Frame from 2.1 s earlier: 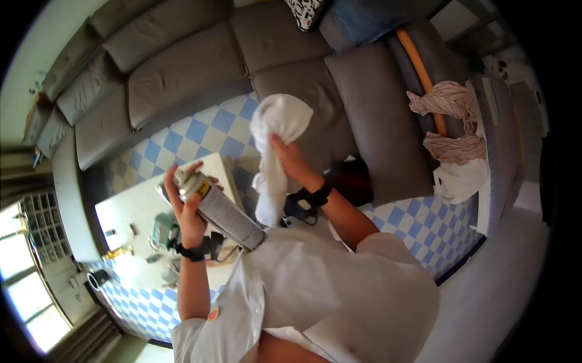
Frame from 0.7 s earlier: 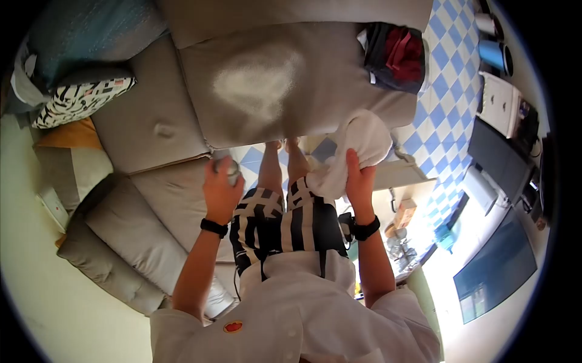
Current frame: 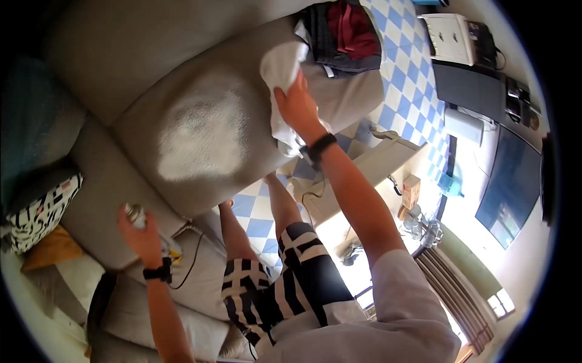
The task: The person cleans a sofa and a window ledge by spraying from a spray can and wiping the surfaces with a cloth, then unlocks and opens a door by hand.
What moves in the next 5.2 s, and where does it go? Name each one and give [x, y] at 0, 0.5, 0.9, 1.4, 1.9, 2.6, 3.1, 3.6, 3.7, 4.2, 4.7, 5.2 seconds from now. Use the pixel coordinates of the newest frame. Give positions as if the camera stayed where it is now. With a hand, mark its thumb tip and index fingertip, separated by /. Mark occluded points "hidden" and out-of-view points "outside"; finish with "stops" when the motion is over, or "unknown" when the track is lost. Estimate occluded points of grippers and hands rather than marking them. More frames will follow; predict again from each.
silver spray can with yellow label: [150, 231] [131, 217] [130, 216] [132, 212] [133, 215] [131, 214] [140, 224] [137, 220] [138, 220] [138, 218] [137, 218] [141, 221]
white cloth: [286, 91] [230, 46] [170, 98] [153, 175] [276, 120] [203, 173] [270, 139] [200, 178] [199, 175] [192, 157] [174, 149] [188, 190]
left hand: [144, 213]/[125, 204] [120, 198]/[105, 193] [119, 197]/[105, 189] [120, 194]/[107, 188] [120, 194]/[106, 189] [118, 193]/[104, 188] [131, 203]/[118, 193] [128, 202]/[115, 194] [129, 203]/[115, 193] [131, 202]/[116, 193] [129, 200]/[114, 191] [140, 213]/[123, 202]
right hand: [277, 90]/[300, 66] [208, 45]/[223, 16] [160, 108]/[158, 103] [155, 178]/[144, 169] [274, 141]/[280, 135] [213, 181]/[208, 171] [280, 132]/[275, 126] [212, 151]/[190, 140] [210, 151]/[189, 145] [194, 168]/[190, 147] [170, 156]/[151, 155] [187, 215]/[176, 215]

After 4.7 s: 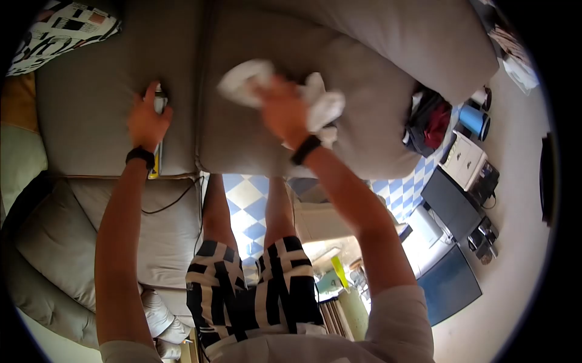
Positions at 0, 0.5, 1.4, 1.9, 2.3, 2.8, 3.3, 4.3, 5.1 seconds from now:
silver spray can with yellow label: [159, 132] [161, 139] [121, 208] [100, 241] [108, 233] [119, 230] [115, 225] stops
white cloth: [286, 97] [253, 145] [235, 148] [209, 153] [187, 156] [115, 92] [51, 127] [86, 136] [79, 89]
left hand: [165, 102]/[156, 77] [167, 128]/[157, 100] [126, 202]/[103, 198] [102, 225]/[84, 228] [106, 223]/[89, 217] [109, 217]/[96, 213] stops
right hand: [270, 98]/[253, 79] [227, 167]/[209, 159] [234, 169]/[216, 151] [208, 166]/[191, 148] [187, 165]/[178, 142] [100, 84]/[84, 69] [55, 140]/[52, 152] [90, 145]/[84, 149] [73, 88]/[67, 88]

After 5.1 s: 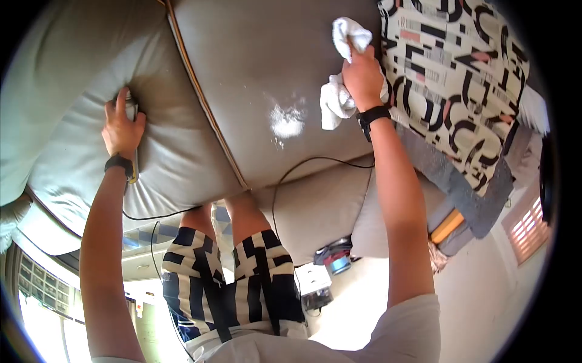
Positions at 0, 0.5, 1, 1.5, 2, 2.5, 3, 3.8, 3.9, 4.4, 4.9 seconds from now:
silver spray can with yellow label: [132, 137] [142, 144] [258, 118] [253, 146] [260, 195] [145, 199] [128, 225] [96, 291] [95, 302] [102, 296] [28, 260]
white cloth: [348, 74] [272, 171] [289, 154] [316, 138] [327, 130] [287, 122] [148, 149] [95, 168] [122, 227] [87, 155] [145, 207]
left hand: [139, 114]/[127, 88] [145, 114]/[132, 89] [268, 109]/[282, 82] [255, 134]/[266, 107] [262, 197]/[271, 176] [153, 192]/[136, 175] [128, 214]/[106, 208] [109, 294]/[84, 291] [96, 309]/[82, 302] [104, 295]/[89, 286] [26, 248]/[15, 256]
right hand: [350, 63]/[347, 41] [253, 174]/[245, 155] [275, 153]/[263, 142] [313, 127]/[320, 113] [319, 109]/[333, 90] [269, 113]/[272, 87] [131, 171]/[121, 165] [89, 202]/[90, 197] [126, 249]/[126, 246] [88, 154]/[85, 145] [147, 210]/[154, 202]

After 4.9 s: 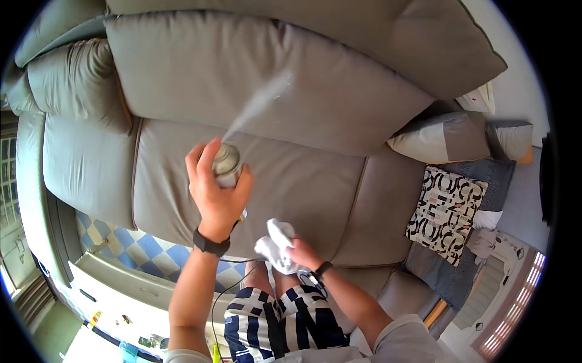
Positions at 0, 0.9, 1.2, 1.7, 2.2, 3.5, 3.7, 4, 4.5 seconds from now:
silver spray can with yellow label: [230, 176] [174, 225] [136, 215] [185, 223] [218, 228] [110, 176] [159, 165] [221, 133] [254, 166]
white cloth: [278, 246] [324, 247] [288, 257] [237, 271] [264, 271] [278, 267] [280, 266] [276, 264] [279, 261]
left hand: [241, 168]/[216, 143] [184, 209]/[149, 196] [147, 209]/[121, 189] [201, 224]/[189, 197] [232, 224]/[218, 202] [106, 144]/[80, 136] [167, 135]/[143, 115] [234, 102]/[218, 80] [266, 146]/[254, 122]
right hand: [286, 248]/[287, 246] [330, 248]/[329, 238] [294, 260]/[295, 249] [241, 276]/[246, 264] [270, 276]/[272, 265] [286, 271]/[284, 260] [285, 270]/[284, 260] [280, 269]/[281, 259] [286, 265]/[283, 256]

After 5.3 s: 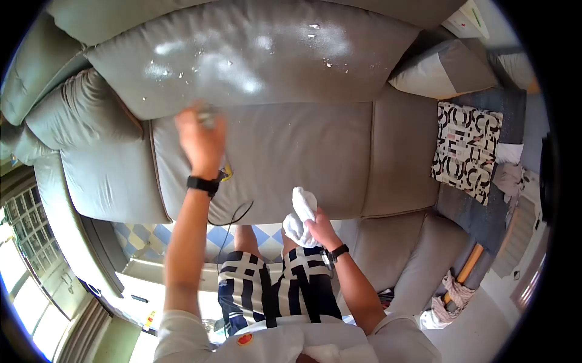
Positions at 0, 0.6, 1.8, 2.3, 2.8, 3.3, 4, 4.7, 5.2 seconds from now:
silver spray can with yellow label: [213, 141] [195, 191] [168, 208] [186, 205] [191, 209] [204, 214] [203, 212] [183, 193] [183, 178]
white cloth: [302, 219] [348, 74] [204, 169] [208, 157] [239, 165] [265, 174] [250, 182] [201, 141] [171, 109]
thin spray nozzle straw: hidden [184, 146] [168, 180] [196, 185] [228, 174] [255, 165] hidden hidden hidden
left hand: [225, 123]/[213, 110] [195, 170]/[178, 160] [162, 201]/[154, 178] [198, 215]/[185, 191] [201, 216]/[190, 194] [211, 218]/[203, 197] [212, 215]/[201, 197] [182, 177]/[166, 170] [189, 176]/[173, 166]
right hand: [307, 220]/[305, 212] [347, 64]/[364, 58] [192, 168]/[206, 152] [191, 188]/[207, 158] [234, 171]/[250, 155] [270, 171]/[281, 161] [244, 203]/[238, 183] [196, 152]/[189, 135] [168, 113]/[166, 109]

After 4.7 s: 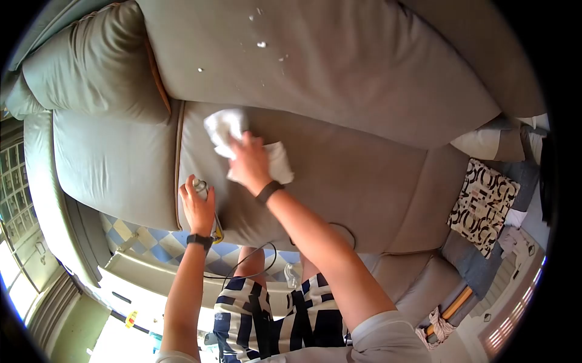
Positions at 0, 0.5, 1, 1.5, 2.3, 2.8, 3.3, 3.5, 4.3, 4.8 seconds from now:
silver spray can with yellow label: [209, 211] [209, 189] [210, 193] [205, 208] [217, 296] [252, 305] [203, 317] [167, 337] outside [55, 276]
white cloth: [246, 148] [220, 97] [190, 73] [449, 133] [489, 46] [342, 137] [205, 259] [156, 310] [147, 270] [143, 171]
left hand: [211, 189]/[190, 175] [217, 187]/[197, 170] [215, 188]/[196, 172] [205, 191]/[184, 171] [223, 272]/[170, 242] [256, 292]/[201, 269] [217, 311]/[177, 297] [184, 337]/[150, 326] outside [60, 273]/[42, 263]
right hand: [236, 161]/[232, 137] [214, 101]/[211, 94] [191, 85]/[180, 65] [442, 134]/[456, 130] [470, 51]/[484, 26] [337, 145]/[329, 133] [216, 273]/[208, 261] [177, 329]/[155, 306] [146, 280]/[148, 261] [136, 178]/[141, 161]

